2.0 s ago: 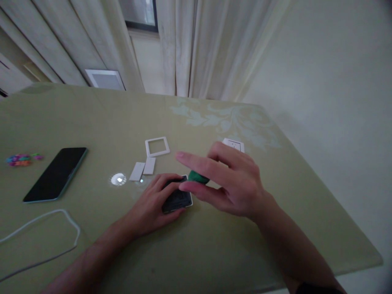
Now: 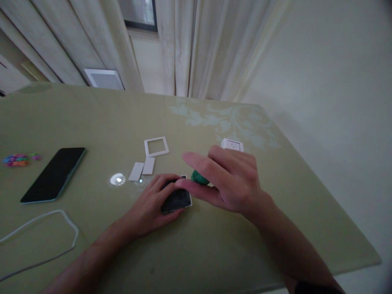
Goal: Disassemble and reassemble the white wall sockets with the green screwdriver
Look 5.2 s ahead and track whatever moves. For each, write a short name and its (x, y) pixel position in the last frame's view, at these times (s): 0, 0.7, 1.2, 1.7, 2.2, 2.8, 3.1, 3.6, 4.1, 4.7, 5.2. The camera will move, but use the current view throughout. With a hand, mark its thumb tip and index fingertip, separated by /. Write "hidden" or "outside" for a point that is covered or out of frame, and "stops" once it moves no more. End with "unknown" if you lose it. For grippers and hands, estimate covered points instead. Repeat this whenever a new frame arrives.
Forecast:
green screwdriver: (199, 177) (196, 180) (192, 169) (191, 178) (189, 172) (192, 175) (192, 171) (193, 171) (191, 167) (189, 169) (226, 165)
wall switch base with dark interior: (176, 197) (176, 197) (177, 195) (176, 194) (178, 194) (177, 194) (177, 194) (177, 194) (177, 195) (177, 194) (181, 205)
white rocker plate: (136, 171) (136, 171) (136, 171) (136, 171) (136, 171) (136, 171) (136, 171) (136, 171) (136, 171) (136, 171) (150, 183)
left hand: (179, 206)/(185, 187) (179, 206)/(184, 179) (181, 206)/(183, 178) (181, 204)/(181, 175) (181, 205)/(182, 177) (181, 204)/(181, 178) (180, 204)/(181, 178) (181, 205)/(181, 177) (181, 205)/(181, 177) (180, 204)/(181, 177) (157, 181)/(158, 162)
right hand: (189, 179)/(178, 153) (187, 182)/(180, 155) (191, 175)/(174, 150) (184, 190)/(177, 166) (196, 180)/(177, 160) (201, 176)/(184, 170) (201, 177)/(181, 158) (194, 179)/(187, 160) (199, 171)/(186, 153) (189, 180)/(183, 157) (235, 157)/(232, 143)

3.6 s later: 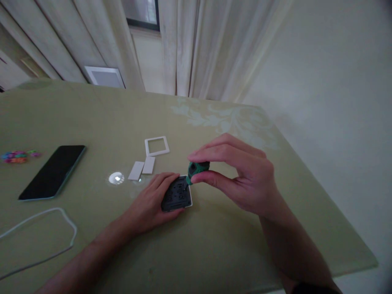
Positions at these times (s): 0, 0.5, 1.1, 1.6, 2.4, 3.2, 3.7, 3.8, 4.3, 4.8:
green screwdriver: (195, 171) (193, 167) (191, 169) (227, 165) (233, 202) (225, 161) (222, 164) stops
wall switch base with dark interior: (177, 194) (177, 195) (177, 194) (181, 204) stops
white rocker plate: (136, 170) (136, 170) (136, 170) (155, 184) (180, 202) (179, 209) (177, 209) (178, 208) (177, 210) (176, 211)
left hand: (180, 205)/(181, 177) (180, 205)/(181, 177) (180, 204)/(181, 177) (157, 181)/(159, 162) (171, 209)/(179, 191) (169, 218)/(178, 202) (172, 218)/(178, 204) (172, 217)/(179, 204) (172, 214)/(180, 199) (171, 214)/(179, 201)
right hand: (196, 179)/(189, 160) (200, 171)/(188, 153) (190, 180)/(185, 157) (236, 158)/(233, 144) (223, 178)/(212, 172) (222, 176)/(217, 168) (226, 172)/(224, 162) (226, 172)/(224, 163) (225, 173)/(224, 163) (227, 172)/(224, 166)

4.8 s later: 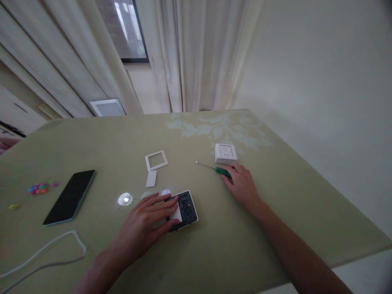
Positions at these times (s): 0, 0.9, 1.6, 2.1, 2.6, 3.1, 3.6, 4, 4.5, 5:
green screwdriver: (219, 170) (218, 169) (216, 170) (215, 172) (214, 173) (215, 172) (215, 170) (214, 172) (214, 173) (229, 157)
wall switch base with dark interior: (183, 211) (183, 211) (183, 211) (183, 211) (183, 211) (183, 211) (183, 211) (183, 211) (180, 209) (198, 158)
white rocker plate: (175, 213) hidden hidden hidden hidden (176, 213) (176, 213) (176, 213) (175, 209) (195, 157)
white rocker plate: (151, 178) (181, 208) (186, 210) (187, 209) (187, 208) (186, 207) (186, 207) (186, 207) (184, 205) (201, 156)
white square cover frame: (156, 160) (156, 160) (156, 160) (156, 160) (156, 160) (156, 160) (159, 169) (181, 207) (179, 207) (198, 156)
left hand: (175, 220)/(181, 207) (182, 213)/(184, 198) (186, 215)/(190, 203) (185, 213)/(191, 206) (184, 211)/(192, 207) (182, 193)/(184, 189) (165, 173)/(159, 160) (183, 219)/(185, 193) (180, 217)/(178, 191) (203, 167)/(195, 150)
right hand: (224, 175)/(220, 169) (222, 174)/(218, 169) (222, 175)/(218, 170) (221, 176)/(217, 172) (220, 177)/(216, 173) (221, 176)/(217, 172) (220, 175)/(217, 170) (219, 176)/(216, 172) (218, 176)/(215, 173) (232, 161)/(228, 160)

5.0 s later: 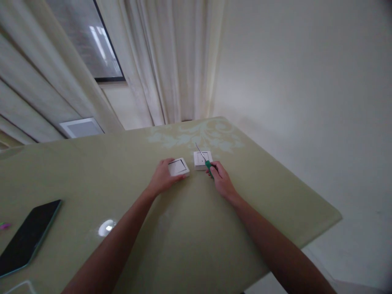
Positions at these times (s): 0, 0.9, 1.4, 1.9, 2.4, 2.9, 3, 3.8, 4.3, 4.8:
green screwdriver: (207, 163) (197, 174) (176, 208) (172, 205) (186, 200) (184, 203) (184, 203) (187, 204) (184, 204) (181, 205)
wall switch base with dark interior: (178, 168) (209, 162) stops
white rocker plate: (174, 168) (205, 161) stops
white rocker plate: (180, 166) (212, 159) stops
white square cover frame: (178, 167) (209, 160) stops
left hand: (184, 176)/(175, 160) (183, 200)/(179, 179) (150, 198)/(155, 196) (144, 198)/(151, 195) (151, 201)/(162, 193) (152, 201)/(162, 197) (151, 202)/(162, 198) (152, 206)/(163, 201) (155, 203)/(160, 199) (154, 206)/(157, 205)
right hand: (209, 166)/(207, 166) (200, 177)/(198, 176) (175, 216)/(177, 211) (178, 213)/(185, 215) (188, 205)/(195, 205) (191, 209)/(195, 209) (190, 210)/(195, 210) (192, 210)/(196, 209) (193, 212)/(195, 209) (187, 210)/(189, 208)

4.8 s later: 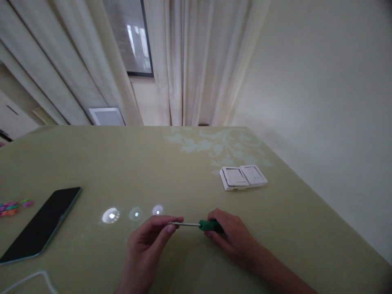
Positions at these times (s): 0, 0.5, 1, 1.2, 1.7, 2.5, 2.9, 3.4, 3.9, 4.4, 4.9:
green screwdriver: (202, 225) (201, 224) (202, 223) (201, 222) (201, 222) (199, 222) (199, 223) (199, 223) (202, 227) (276, 170) (248, 179)
wall switch base with dark interior: (233, 178) (233, 178) (233, 178) (233, 178) (233, 178) (233, 178) (233, 178) (233, 178) (233, 178) (233, 178) (217, 187)
white rocker plate: (230, 176) (230, 176) (230, 176) (230, 176) (230, 176) (230, 176) (230, 176) (230, 176) (230, 176) (230, 176) (212, 186)
white rocker plate: (238, 176) (238, 176) (238, 176) (238, 176) (238, 176) (238, 176) (238, 176) (238, 176) (238, 176) (238, 176) (221, 186)
white square cover frame: (234, 176) (234, 176) (234, 176) (234, 176) (234, 176) (234, 176) (234, 176) (234, 176) (234, 176) (234, 176) (217, 185)
white wall socket: (254, 176) (254, 176) (254, 176) (254, 176) (254, 176) (254, 176) (254, 176) (254, 176) (254, 176) (254, 176) (235, 181)
white square cover frame: (254, 174) (254, 174) (254, 174) (254, 174) (254, 174) (254, 174) (254, 174) (254, 174) (254, 174) (254, 174) (236, 179)
left hand: (175, 222)/(177, 219) (174, 226)/(176, 225) (175, 227)/(173, 224) (175, 226)/(174, 221) (176, 228)/(175, 226) (177, 229)/(176, 228) (178, 233)/(177, 234) (177, 233)/(175, 235) (176, 231)/(174, 233) (222, 199)/(218, 180) (217, 197)/(210, 176)
right hand: (206, 230)/(208, 227) (205, 232)/(201, 220) (206, 228)/(200, 220) (206, 228)/(203, 222) (207, 228)/(198, 220) (208, 224)/(199, 218) (207, 228)/(198, 215) (208, 226)/(201, 219) (206, 230)/(202, 223) (264, 170)/(265, 166) (241, 180)/(239, 176)

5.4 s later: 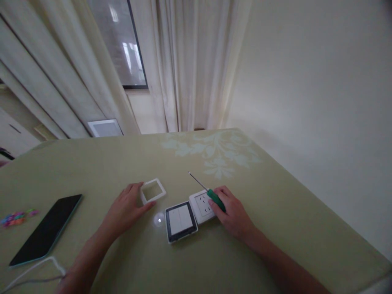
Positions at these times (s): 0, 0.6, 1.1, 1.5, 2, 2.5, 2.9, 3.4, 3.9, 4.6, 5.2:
green screwdriver: (211, 194) (218, 186) (218, 186) (213, 197) (208, 225) (204, 222) (212, 230) (200, 234) (213, 225) (213, 232) (205, 233)
wall switch base with dark interior: (181, 221) (181, 221) (181, 221) (168, 235) (169, 234) (167, 233) (168, 234) (169, 234) (170, 233) (170, 235) (166, 238)
white rocker plate: (175, 221) (175, 221) (175, 221) (161, 237) (165, 237) (164, 237) (165, 238) (166, 239) (167, 237) (165, 239) (160, 236)
white rocker plate: (185, 217) (185, 217) (185, 217) (172, 234) (173, 233) (171, 232) (171, 232) (172, 234) (172, 233) (172, 234) (127, 210)
white square cover frame: (203, 204) (206, 204) (184, 181) stops
left hand: (153, 199)/(145, 185) (203, 224)/(204, 195) (185, 187)/(181, 174) (172, 245)/(179, 215) (179, 244)/(181, 216) (180, 242)/(179, 218) (180, 241)/(178, 217) (182, 243)/(180, 219) (182, 243)/(180, 218) (181, 244)/(179, 219) (141, 209)/(140, 199)
right hand: (211, 200)/(209, 200) (215, 191)/(217, 199) (215, 191)/(217, 198) (217, 201)/(213, 196) (212, 228)/(207, 223) (208, 230)/(207, 221) (212, 234)/(210, 230) (208, 240)/(203, 229) (211, 230)/(208, 224) (212, 233)/(212, 233) (206, 238)/(205, 232)

